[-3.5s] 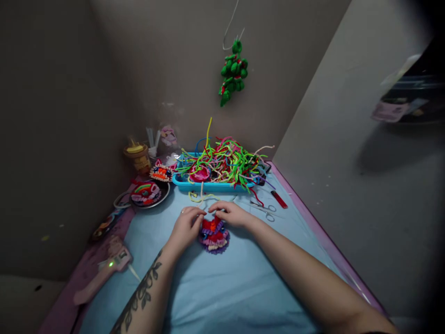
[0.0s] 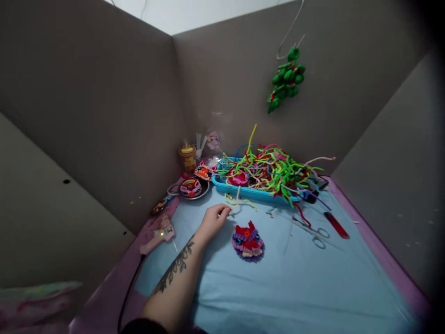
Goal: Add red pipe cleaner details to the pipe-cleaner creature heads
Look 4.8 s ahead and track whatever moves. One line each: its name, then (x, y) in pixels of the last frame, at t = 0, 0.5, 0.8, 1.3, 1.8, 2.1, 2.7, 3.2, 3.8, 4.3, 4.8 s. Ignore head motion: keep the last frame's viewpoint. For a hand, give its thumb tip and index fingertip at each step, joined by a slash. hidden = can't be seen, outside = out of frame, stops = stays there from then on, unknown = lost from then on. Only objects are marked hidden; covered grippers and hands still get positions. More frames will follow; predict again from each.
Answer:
purple and red pipe-cleaner creature head: (248, 242) (248, 242) (248, 242) (248, 242) (251, 228) (253, 211) (254, 217) (258, 222) stops
left hand: (228, 209)/(232, 212) (227, 207)/(230, 206) (227, 227)/(228, 218) (229, 234)/(226, 229) (256, 232)/(259, 228) (249, 207)/(255, 205) (253, 208)/(255, 206) (262, 217)/(254, 207) (267, 224)/(253, 207) stops

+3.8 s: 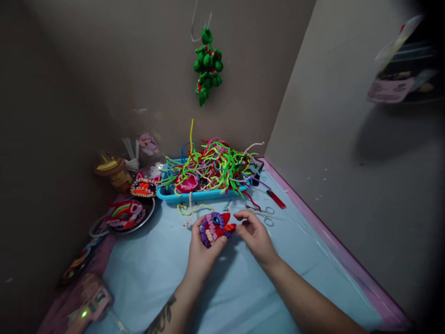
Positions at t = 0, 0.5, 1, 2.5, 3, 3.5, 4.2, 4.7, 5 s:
purple and red pipe-cleaner creature head: (215, 229) (216, 229) (215, 230) (216, 230) (216, 230) (214, 228) (215, 222) (205, 219) (176, 194)
left hand: (224, 235)/(208, 218) (226, 238)/(209, 218) (226, 238)/(209, 218) (223, 239)/(207, 218) (223, 240)/(207, 218) (222, 235)/(204, 215) (198, 222)/(207, 212) (183, 223)/(189, 213) (169, 227)/(177, 221)
right hand: (236, 224)/(234, 217) (236, 225)/(235, 229) (236, 225)/(235, 229) (226, 249)/(221, 228) (225, 249)/(220, 229) (246, 236)/(237, 216) (229, 230)/(224, 215) (209, 227)/(205, 207) (175, 196)/(175, 183)

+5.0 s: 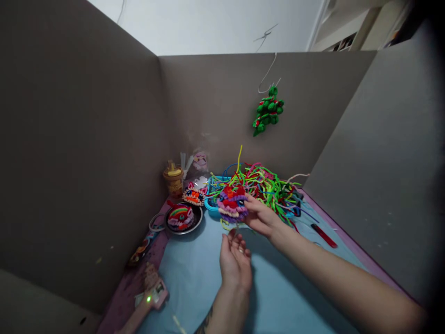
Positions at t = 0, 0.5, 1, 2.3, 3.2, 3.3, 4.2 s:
purple and red pipe-cleaner creature head: (233, 204) (205, 178) (207, 182) (220, 228) (224, 231) stops
red and orange pipe-cleaner creature head: (193, 196) (193, 196) (193, 196) (193, 196) (198, 204) (197, 204) (199, 210)
left hand: (226, 233)/(233, 229) (236, 237)/(240, 234) (221, 229)/(220, 223) (205, 228)/(210, 218) (211, 229)/(215, 222) stops
right hand: (242, 204)/(239, 193) (211, 175)/(208, 171) (214, 178)/(209, 173) (202, 192)/(203, 190) (206, 198)/(204, 197) (204, 198)/(202, 197) (224, 207)/(223, 208)

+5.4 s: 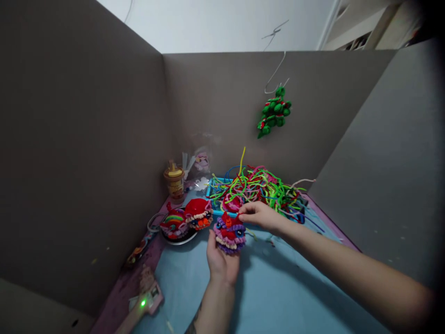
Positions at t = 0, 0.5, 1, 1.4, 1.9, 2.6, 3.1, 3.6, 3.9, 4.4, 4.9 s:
purple and red pipe-cleaner creature head: (229, 233) (229, 233) (227, 229) (229, 229) (232, 226) (200, 187) (194, 192) stops
left hand: (214, 227)/(222, 218) (214, 227)/(222, 217) (211, 228)/(220, 217) (208, 230)/(220, 217) (211, 230)/(224, 217) (216, 234)/(225, 233) (217, 235)/(224, 234) (216, 232)/(222, 232) (221, 230)/(227, 231) (213, 226)/(219, 230) (233, 231)/(241, 238)
right hand: (237, 219)/(241, 220) (235, 222)/(242, 224) (236, 216)/(235, 215) (242, 237)/(235, 219) (244, 229)/(236, 211) (200, 183)/(204, 173) (185, 182)/(187, 186) (237, 192)/(233, 179) (282, 256)/(277, 248) (245, 235)/(240, 225) (260, 207)/(253, 205)

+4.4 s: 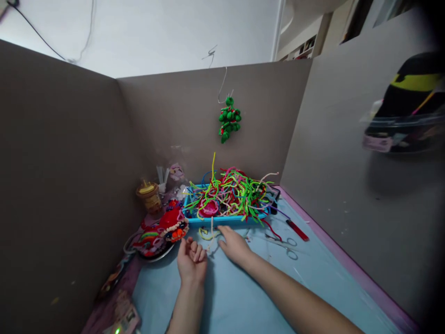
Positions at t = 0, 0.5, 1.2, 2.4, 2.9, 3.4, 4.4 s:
round pink and red pipe-cleaner head: (209, 209) (209, 209) (208, 192) (231, 238) (230, 248) (239, 258) (240, 246)
left hand: (187, 237)/(191, 240) (206, 237)/(212, 243) (212, 245)/(219, 251) (225, 249)/(220, 235) unknown
right hand: (222, 239)/(216, 229) (228, 209)/(223, 209) (209, 193)/(211, 196) (245, 240)/(237, 222) (235, 263)/(232, 238) (244, 272)/(247, 265) (247, 259)/(245, 248)

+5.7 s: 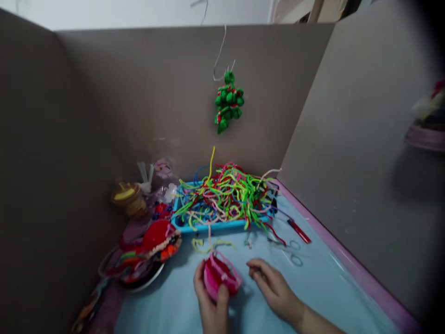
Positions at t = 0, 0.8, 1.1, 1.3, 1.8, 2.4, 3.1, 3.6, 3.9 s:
round pink and red pipe-cleaner head: hidden (232, 273) (239, 274) (238, 274) (240, 274) (243, 278) (238, 279) (239, 280) (245, 281)
right hand: (256, 274)/(248, 268) (254, 298)/(247, 286) (258, 294)/(256, 295) (260, 290)/(252, 278) (252, 299)/(247, 285) (262, 292)/(255, 286) (257, 303)/(253, 281) (262, 294)/(257, 294) (259, 291)/(258, 272)

